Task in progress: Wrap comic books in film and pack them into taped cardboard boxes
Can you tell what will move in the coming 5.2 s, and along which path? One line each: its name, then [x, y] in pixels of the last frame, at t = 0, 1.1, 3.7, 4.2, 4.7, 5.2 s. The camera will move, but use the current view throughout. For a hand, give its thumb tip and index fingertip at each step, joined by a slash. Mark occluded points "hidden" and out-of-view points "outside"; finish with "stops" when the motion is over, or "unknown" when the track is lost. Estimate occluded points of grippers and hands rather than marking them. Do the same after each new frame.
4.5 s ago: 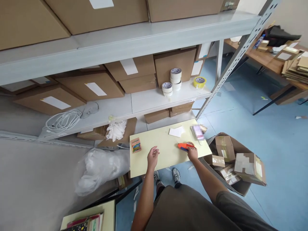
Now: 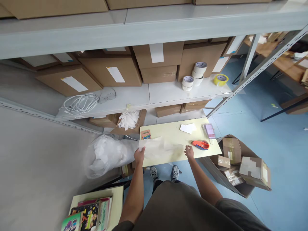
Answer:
small orange comic book: [146, 135] [146, 135] [151, 150] stops
translucent wrapping film sheet: [162, 150] [168, 148] hidden [169, 149] stops
left hand: [144, 147]/[144, 149] [152, 147]/[152, 148] unknown

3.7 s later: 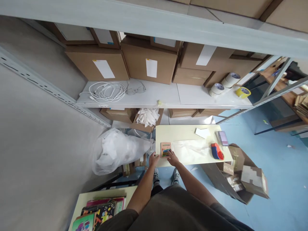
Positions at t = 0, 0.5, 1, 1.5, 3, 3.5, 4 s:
small orange comic book: [166, 150] [164, 149] [164, 149] [165, 149] [169, 147] [172, 147] [167, 147]
translucent wrapping film sheet: hidden [185, 151] [185, 150] [185, 149] [180, 146] [178, 147] [174, 145]
right hand: [169, 159]/[167, 150] [167, 161]/[165, 151] [169, 162]/[165, 152] [171, 162]/[166, 153] [174, 148]/[173, 147] [182, 146]/[180, 146] [176, 145]/[172, 146]

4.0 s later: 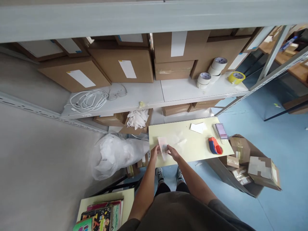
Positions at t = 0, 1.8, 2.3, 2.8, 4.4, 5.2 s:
small orange comic book: [163, 146] [159, 141] [162, 143] stops
translucent wrapping film sheet: [169, 144] [159, 143] [162, 144] stops
right hand: [168, 144]/[166, 146] [161, 144]/[161, 142] [160, 151]/[159, 144] [151, 193]/[146, 181] outside [152, 227]/[146, 212]

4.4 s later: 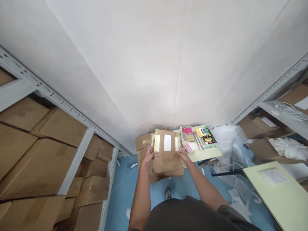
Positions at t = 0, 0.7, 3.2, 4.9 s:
small cardboard box with white labels: [167, 151] [266, 156] outside outside
left hand: [158, 152]/[155, 148] [230, 150]/[225, 140] outside outside
right hand: [176, 152]/[178, 146] [265, 166]/[262, 160] outside outside

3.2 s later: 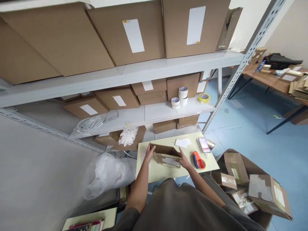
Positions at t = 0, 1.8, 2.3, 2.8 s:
left hand: [154, 146]/[151, 142] [155, 157]/[157, 154] [156, 159]/[158, 156] [158, 151]/[160, 148]
right hand: [174, 159]/[176, 148] [172, 157]/[177, 150] [173, 160]/[180, 154] unknown

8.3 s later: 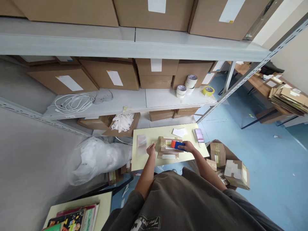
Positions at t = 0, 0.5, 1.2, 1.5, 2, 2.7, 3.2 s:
red and blue tape dispenser: [178, 145] [177, 145] [177, 144] [187, 144] [202, 147] [190, 145] [194, 148]
small cardboard box with white labels: [168, 148] [170, 148] [171, 148] [174, 149] stops
right hand: [178, 147]/[182, 148] [177, 147]/[180, 147] [177, 145]/[180, 144] [185, 146]/[190, 145] [202, 149]/[205, 147] [188, 146]/[189, 148] [181, 144]/[182, 144]

